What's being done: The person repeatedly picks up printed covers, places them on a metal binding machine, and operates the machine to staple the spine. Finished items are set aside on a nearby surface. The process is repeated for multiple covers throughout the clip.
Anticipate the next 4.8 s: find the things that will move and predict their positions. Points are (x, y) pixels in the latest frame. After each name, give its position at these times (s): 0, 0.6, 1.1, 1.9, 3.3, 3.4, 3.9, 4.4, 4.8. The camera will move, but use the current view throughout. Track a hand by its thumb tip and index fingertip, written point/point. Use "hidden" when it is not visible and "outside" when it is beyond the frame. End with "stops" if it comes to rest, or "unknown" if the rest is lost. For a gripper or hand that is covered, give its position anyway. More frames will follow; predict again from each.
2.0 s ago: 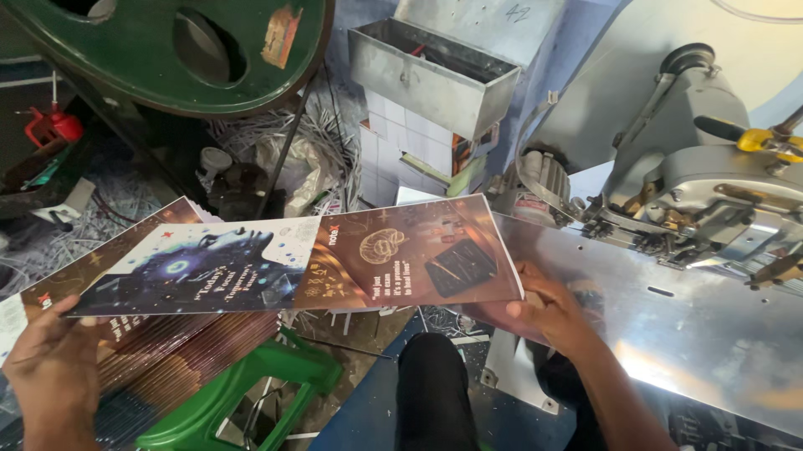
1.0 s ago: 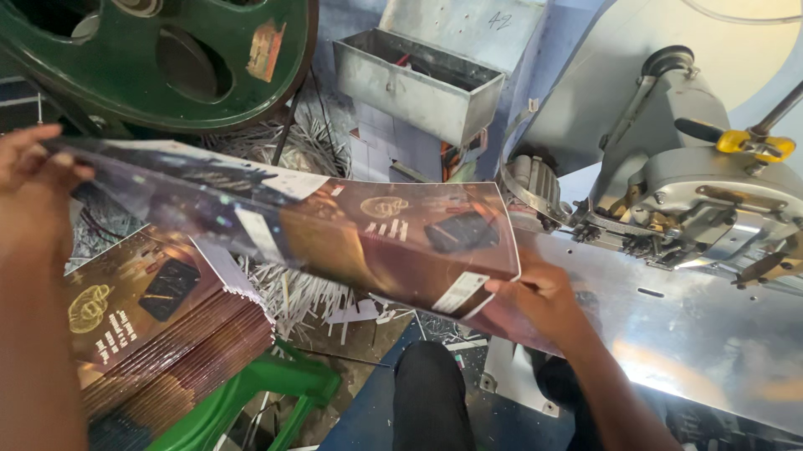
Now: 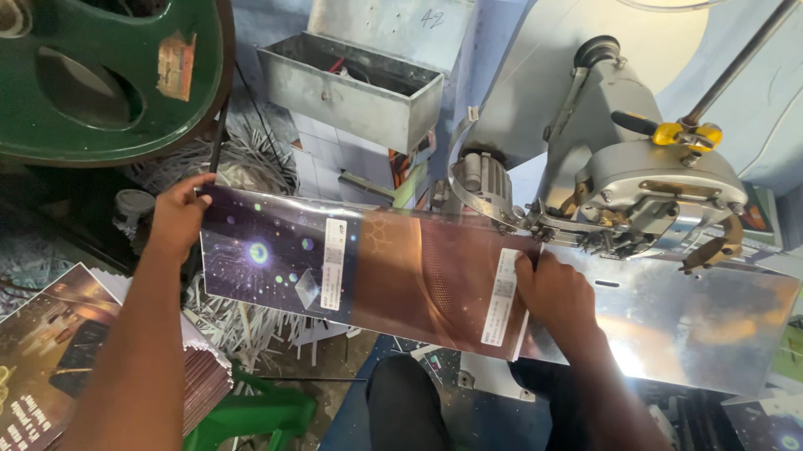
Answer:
blue and brown glossy booklet: (355, 267) (400, 274) (432, 277) (459, 281) (518, 295) (520, 296) (536, 300) (567, 306) (575, 307)
left hand: (212, 201)/(215, 178) (267, 209)/(270, 187) (290, 211)/(297, 193) (315, 217)/(321, 196) (366, 229)/(367, 207) (368, 230)/(368, 208) (383, 233)/(383, 212) (414, 238)/(414, 215) (420, 242)/(408, 216)
right hand: (522, 258)/(540, 270) (575, 263)/(585, 288) (608, 268)/(613, 285) (632, 280)/(646, 248) (700, 289)/(713, 258) (703, 290)/(715, 259) (719, 291)/(731, 262) (754, 294)/(772, 272) (762, 300)/(781, 279)

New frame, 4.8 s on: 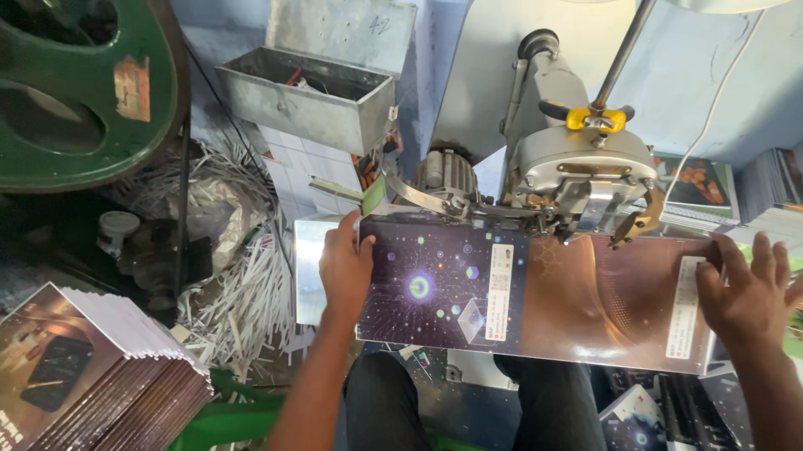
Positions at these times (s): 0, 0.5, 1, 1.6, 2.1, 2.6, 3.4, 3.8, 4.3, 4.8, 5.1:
blue and brown glossy booklet: (524, 292) (564, 294) (582, 296) (600, 299) (635, 300) (649, 299) (704, 311) (722, 308) (711, 306) (719, 308) (750, 322)
left hand: (370, 241)/(357, 216) (405, 255)/(401, 233) (417, 260)/(416, 236) (436, 263)/(437, 240) (465, 264)/(468, 243) (476, 264)/(481, 243) (512, 271)/(523, 248) (524, 274)/(533, 250) (520, 273)/(528, 248) (523, 269)/(526, 241) (525, 270)/(524, 239)
right hand: (706, 271)/(723, 249) (608, 259)/(616, 244) (608, 262)/(623, 244) (576, 258)/(581, 233) (596, 259)/(601, 233) (607, 260)/(610, 233) (598, 265)/(597, 234) (607, 266)/(603, 238) (676, 293)/(658, 228) (707, 292)/(691, 237) (751, 301)/(744, 261)

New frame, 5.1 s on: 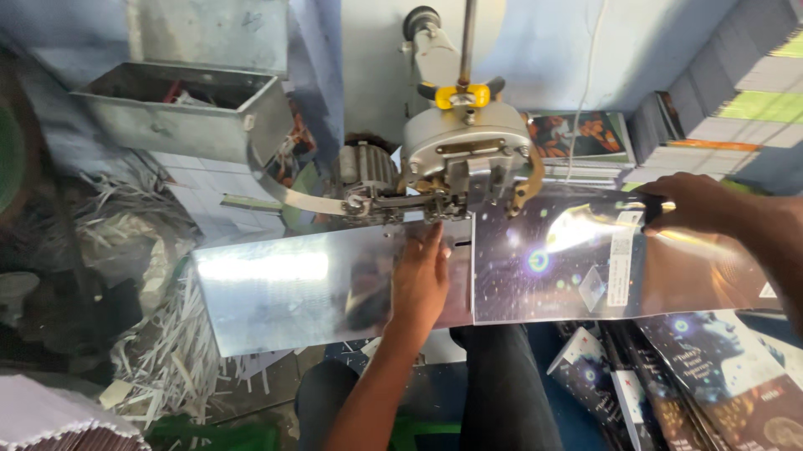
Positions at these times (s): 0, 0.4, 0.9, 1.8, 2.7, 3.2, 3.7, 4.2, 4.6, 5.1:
blue and brown glossy booklet: (644, 257) (751, 302) outside outside outside outside hidden hidden hidden hidden
left hand: (445, 252)/(439, 222) (439, 255)/(436, 224) (439, 263)/(430, 230) (440, 263)/(432, 226) (430, 261)/(421, 259) (387, 273)/(377, 274) (306, 307)/(298, 297) (205, 341)/(191, 322) (104, 393)/(71, 375) outside
right hand: (649, 234)/(638, 199) (771, 300)/(774, 283) (788, 403)/(794, 379) (715, 393)/(723, 366) (640, 241)/(653, 207) (493, 263)/(486, 245) (376, 286)/(355, 266) (288, 280)/(268, 242) stops

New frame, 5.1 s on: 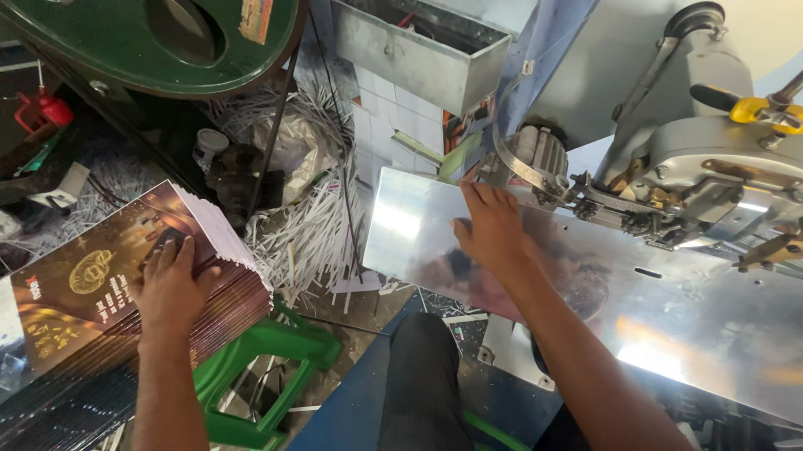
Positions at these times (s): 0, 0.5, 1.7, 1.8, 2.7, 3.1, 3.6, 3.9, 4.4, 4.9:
blue and brown glossy booklet: (63, 291) (56, 295) (182, 270) (180, 271) (180, 271) (166, 265) (191, 258) (249, 248) (279, 245) (282, 246)
left hand: (221, 273)/(186, 238) (216, 273)/(182, 243) (343, 298)/(345, 258) (355, 302)/(344, 256) (281, 206)/(271, 202) (259, 198)/(246, 197) (286, 202)/(269, 189) (274, 222)/(251, 197) (192, 232)/(150, 218) (135, 284)/(121, 293)
right hand: (456, 225)/(463, 182) (456, 225)/(463, 181) (359, 257)/(349, 255) (358, 259)/(352, 250) (359, 267)/(355, 252) (351, 272)/(348, 254) (388, 275)/(382, 263) (440, 268)/(432, 259) (461, 265)/(452, 254) (458, 263)/(448, 255)

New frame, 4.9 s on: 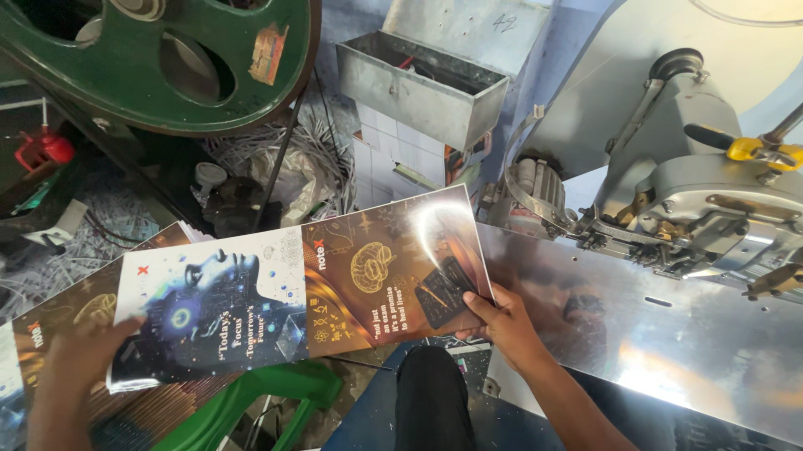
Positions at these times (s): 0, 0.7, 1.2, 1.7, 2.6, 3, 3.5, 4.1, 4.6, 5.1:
blue and brown glossy booklet: (305, 291) (309, 290) (302, 284) (287, 287) (329, 226) (360, 241) (362, 247) (376, 254) (428, 263) (462, 276)
left hand: (136, 324)/(121, 333) (93, 403)/(77, 370) (93, 378)/(88, 372) (60, 347)/(53, 340) (154, 148)/(153, 132) (224, 162)/(226, 150) (236, 170)/(236, 156) (256, 175)/(249, 166) (305, 185)/(301, 170) (336, 190)/(334, 176)
right hand: (469, 297)/(458, 288) (478, 286)/(467, 277) (505, 317)/(485, 280) (495, 318)/(483, 304) (520, 256)/(511, 253) (535, 254)/(532, 260) (531, 262)/(530, 278) (551, 266)/(545, 280) (620, 283)/(607, 289) (661, 296)/(650, 302)

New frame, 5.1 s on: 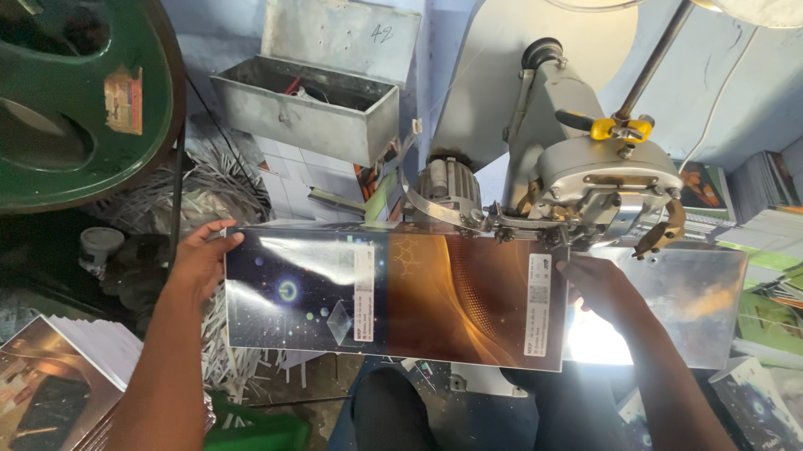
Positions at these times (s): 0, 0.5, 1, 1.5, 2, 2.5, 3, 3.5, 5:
blue and brown glossy booklet: (386, 293) (419, 294) (433, 294) (430, 300) (427, 300) (454, 298) (479, 302) (494, 303) (576, 307)
left hand: (239, 238)/(234, 222) (269, 241)/(267, 224) (279, 239)/(279, 223) (276, 247)/(274, 228) (274, 246)/(260, 230) (303, 246)/(284, 236) (327, 253)/(319, 235) (340, 252)/(323, 236) (417, 257)/(406, 247)
right hand: (564, 266)/(559, 273) (596, 269)/(593, 277) (604, 276)/(604, 244) (604, 282)/(606, 245) (602, 283)/(601, 245) (629, 281)/(633, 250) (651, 281)/(656, 245) (667, 285)/(671, 246) (613, 271)/(614, 242)

